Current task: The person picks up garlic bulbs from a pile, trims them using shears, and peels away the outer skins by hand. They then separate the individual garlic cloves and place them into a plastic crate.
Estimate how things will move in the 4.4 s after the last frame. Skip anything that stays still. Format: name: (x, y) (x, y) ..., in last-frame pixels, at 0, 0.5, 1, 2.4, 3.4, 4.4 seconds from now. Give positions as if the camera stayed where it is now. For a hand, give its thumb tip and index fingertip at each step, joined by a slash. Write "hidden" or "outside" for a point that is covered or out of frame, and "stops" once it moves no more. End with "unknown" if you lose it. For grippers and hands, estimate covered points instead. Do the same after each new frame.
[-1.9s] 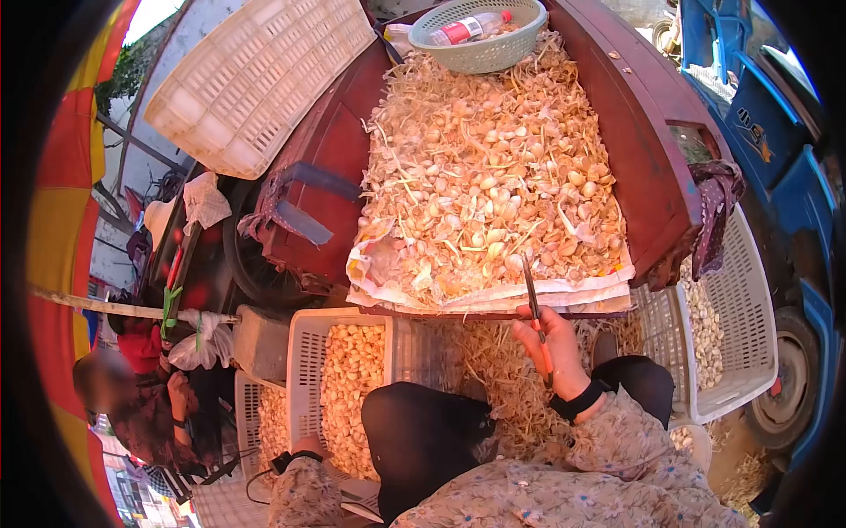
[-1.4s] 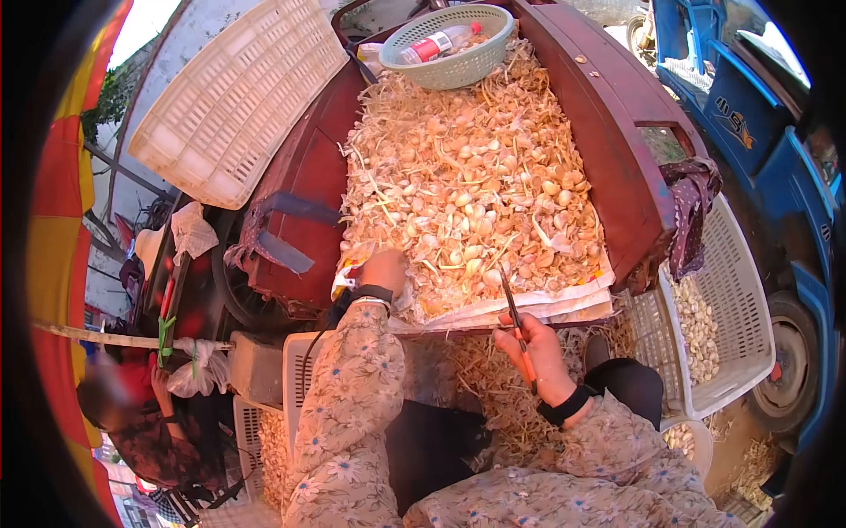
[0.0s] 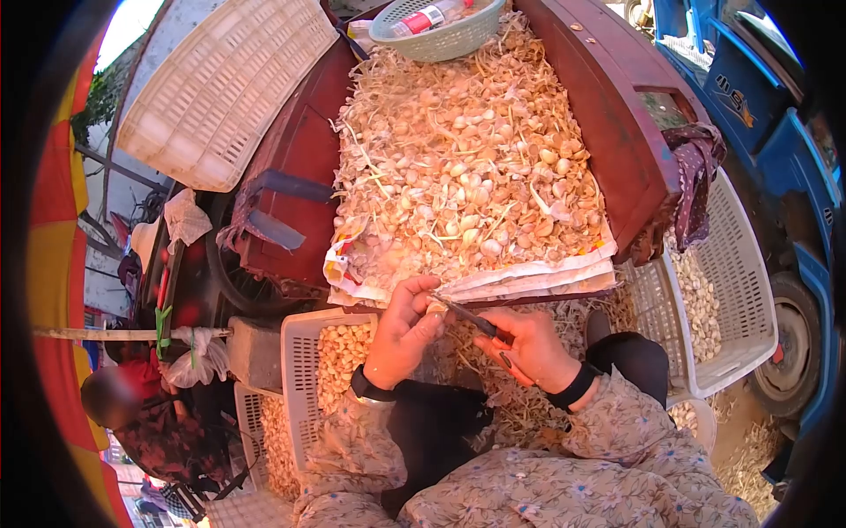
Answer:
orange-handled shears: (486, 327) (515, 306) (517, 303) (479, 306) (507, 292) (516, 295)
small garlic piece: (435, 308) (386, 353) hidden hidden hidden hidden
left hand: (440, 314)/(434, 282) (389, 353)/(387, 345) (315, 401)/(310, 395) (429, 291)/(441, 274) (387, 248)/(386, 240) (420, 261)/(410, 250)
right hand: (479, 346)/(478, 329) (493, 306)/(491, 299) (496, 304)/(499, 295) (481, 321)/(482, 290) (486, 301)/(490, 290) (492, 294)/(496, 283)

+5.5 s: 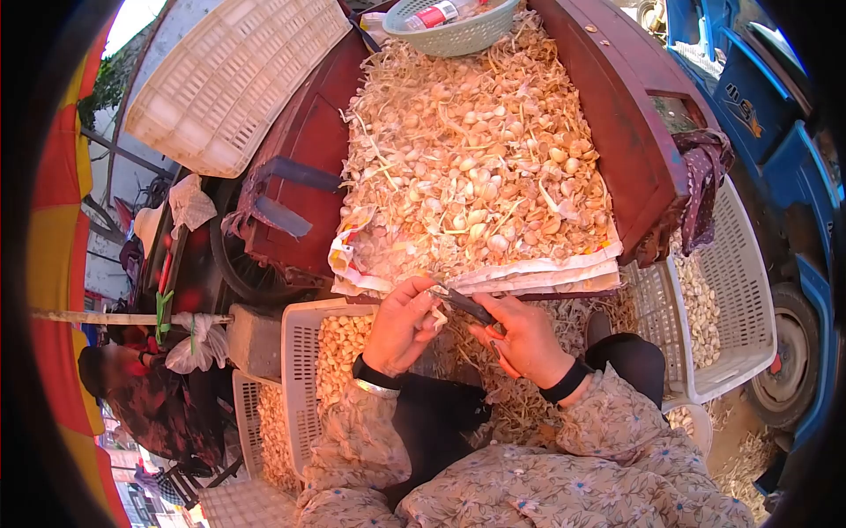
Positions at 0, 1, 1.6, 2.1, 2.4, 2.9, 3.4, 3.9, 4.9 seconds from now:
orange-handled shears: (482, 315) (509, 295) (522, 284) (527, 286) (512, 290) (526, 284) (530, 283) (519, 284) (508, 304)
garlic piece with loose skin: hidden hidden hidden (407, 287) (439, 300) hidden hidden hidden hidden
left hand: (427, 294)/(431, 282) (411, 300)/(398, 274) (423, 250)/(416, 240) (399, 275)/(400, 271) (414, 293)/(430, 290) (435, 251)/(430, 240) (433, 261)/(426, 255) (417, 218)/(408, 218) (450, 287)/(446, 255)
right hand: (476, 330)/(480, 300) (490, 298)/(493, 292) (502, 288)/(505, 281) (504, 289)/(509, 284) (487, 299)/(489, 286) (504, 285)/(505, 274) (509, 284)/(511, 275) (508, 291)/(515, 288) (512, 318)/(517, 291)

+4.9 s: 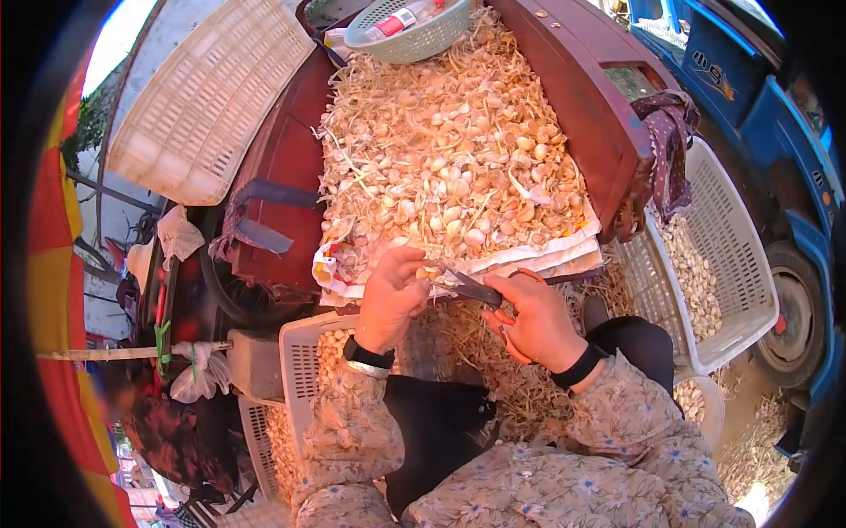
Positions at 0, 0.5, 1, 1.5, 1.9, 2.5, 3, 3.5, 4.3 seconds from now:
orange-handled shears: (486, 294) (476, 317) (476, 313) (464, 335) (519, 292) (511, 283) (499, 292) (484, 298) (494, 301)
small garlic piece: (431, 271) (426, 302) (424, 313) (417, 323) hidden hidden hidden hidden hidden
small garlic piece: hidden hidden hidden hidden hidden hidden (408, 253) (440, 281) (325, 405)
left hand: (426, 284)/(420, 253) (426, 309)/(420, 285) (424, 315)/(420, 304) (419, 327)/(413, 316) (317, 394)/(313, 388) (443, 230)/(438, 214) (411, 256)/(407, 241) (444, 282)/(438, 269) (331, 403)/(329, 397)
right hand: (493, 308)/(494, 280) (480, 335)/(476, 305) (470, 341)/(477, 302) (464, 353)/(468, 330) (499, 291)/(501, 287) (498, 283)/(494, 293) (480, 304)/(484, 295) (477, 319)/(483, 289) (475, 313)/(479, 304)

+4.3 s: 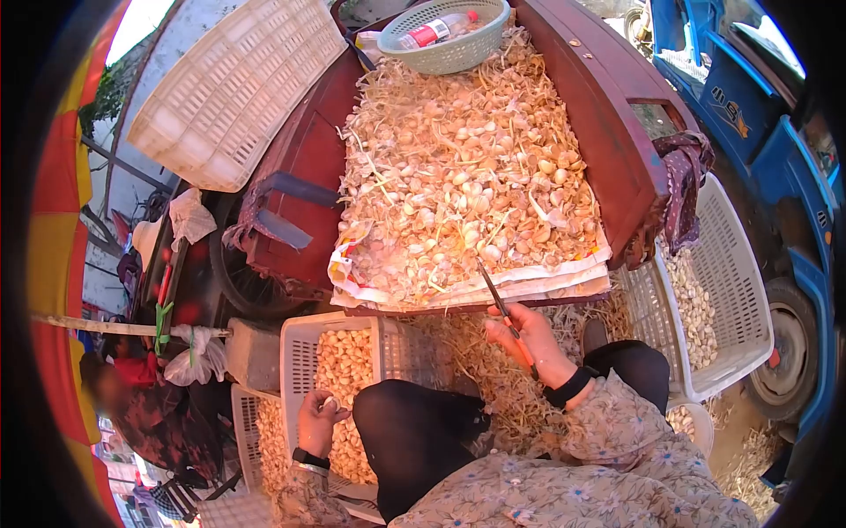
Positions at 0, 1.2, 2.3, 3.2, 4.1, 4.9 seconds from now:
orange-handled shears: (506, 315) (503, 306) (508, 302) (508, 299) (502, 302) (496, 333)
left hand: (332, 401)/(331, 396) (400, 281)/(401, 271) (422, 261)/(418, 254) (416, 265)/(415, 259) (420, 254)/(413, 244) (734, 346)/(733, 299)
right hand: (487, 325)/(491, 317) (484, 317)/(487, 308) (490, 315)/(493, 308) (489, 312)/(493, 307) (484, 309)/(487, 303) (487, 346)/(493, 345)

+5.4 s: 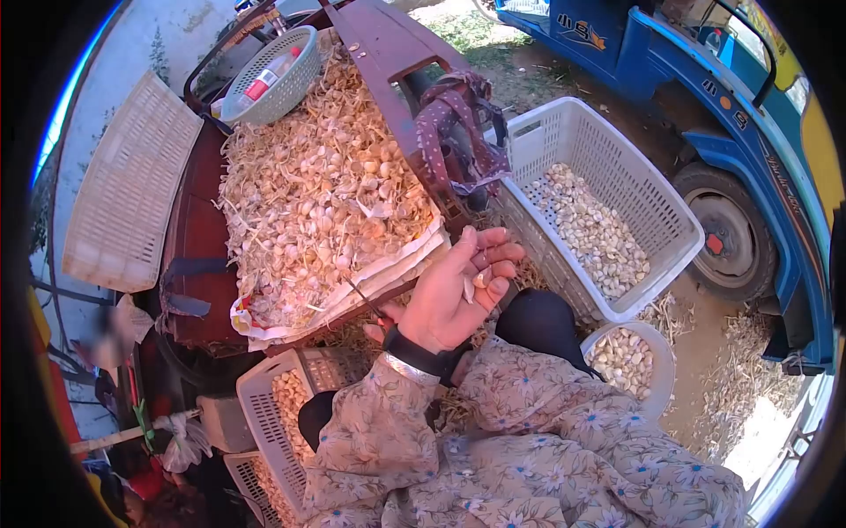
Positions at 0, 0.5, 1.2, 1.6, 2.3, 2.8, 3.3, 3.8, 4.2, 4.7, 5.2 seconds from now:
orange-handled shears: (378, 313) (381, 300) (358, 285) (360, 291) (338, 311) (344, 312) (335, 332) (348, 324) (345, 346) (340, 337) (339, 314)
small papery garlic bulb: hidden hidden hidden (286, 308) (327, 329) (291, 352) (307, 353) (334, 353) (324, 367) hidden hidden
left hand: (462, 229)/(498, 237) (270, 443)/(268, 441) (314, 282)/(308, 268) (279, 294)/(281, 288) (322, 323)/(330, 320) (275, 347)/(283, 339) (307, 347)/(309, 343) (334, 367)/(330, 353) (327, 367)/(330, 363) (267, 411)/(263, 407) (283, 310)/(279, 307)
right hand: (377, 324)/(374, 324) (359, 313)/(369, 306) (342, 300)/(352, 291) (343, 306)/(352, 297) (336, 329)/(330, 312) (332, 342)/(324, 315) (323, 356)/(317, 329) (336, 338)/(329, 323) (344, 351)/(331, 340) (338, 352)/(334, 339) (335, 329)/(335, 319)

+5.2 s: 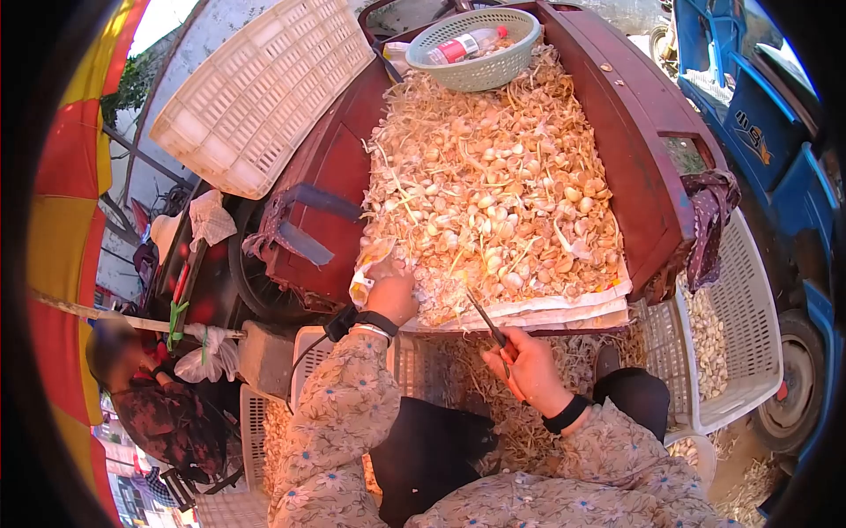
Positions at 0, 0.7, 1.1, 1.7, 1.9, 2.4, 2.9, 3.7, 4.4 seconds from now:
orange-handled shears: (500, 338) (504, 339) (509, 337) (521, 321) (529, 331) (497, 358) (523, 368) (465, 409) (376, 461)
cluster of garlic cloves: hidden hidden hidden (455, 318) (473, 342) (484, 369) (482, 360) hidden hidden
left hand: (412, 295)/(407, 290) (418, 272)/(410, 256) (425, 276)/(418, 265) (444, 293)/(466, 294) (448, 307)/(486, 314) (459, 339)/(488, 340) (455, 342)/(477, 335) (441, 397)/(454, 379) (348, 454)/(365, 428)
right hand: (488, 353)/(492, 341) (491, 354)/(497, 339) (491, 353)/(500, 342) (497, 335)/(505, 318) (498, 348)/(513, 317) (500, 376)/(495, 348) (490, 385)/(502, 350) (452, 420)/(454, 401) (368, 460)/(360, 447)

